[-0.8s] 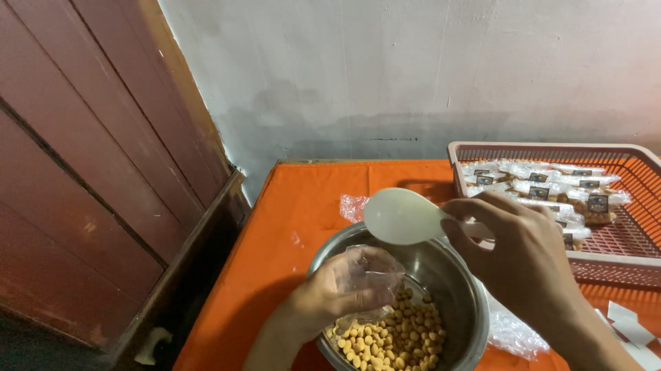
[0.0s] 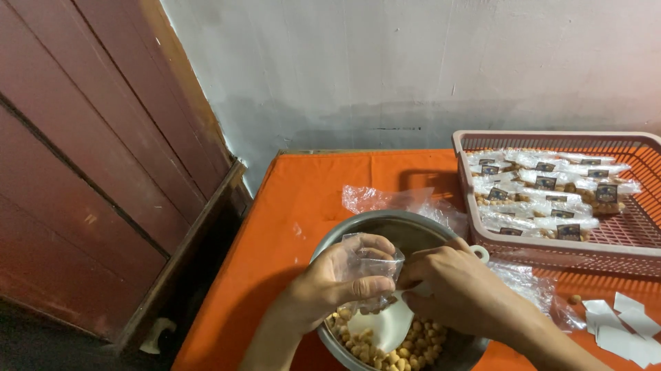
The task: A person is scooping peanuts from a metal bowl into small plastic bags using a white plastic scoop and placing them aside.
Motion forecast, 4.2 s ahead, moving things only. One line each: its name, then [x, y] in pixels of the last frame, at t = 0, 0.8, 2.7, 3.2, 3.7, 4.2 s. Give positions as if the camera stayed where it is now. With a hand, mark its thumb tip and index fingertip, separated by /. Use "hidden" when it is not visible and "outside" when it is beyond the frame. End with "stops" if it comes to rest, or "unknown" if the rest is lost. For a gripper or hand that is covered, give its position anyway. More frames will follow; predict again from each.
white plastic scoop: [390, 319] [411, 218] [402, 297] [402, 297] [402, 297] [377, 301]
small clear plastic bag of peanuts: [369, 276] [372, 282] [374, 238] [373, 240] [371, 243] [362, 242]
left hand: [386, 285]/[390, 254] [397, 289]/[398, 269] [388, 255]/[386, 231] [388, 258]/[385, 235] [384, 257]/[385, 234] [377, 263]/[374, 233]
right hand: [413, 298]/[409, 302] [445, 222]/[441, 211] unknown

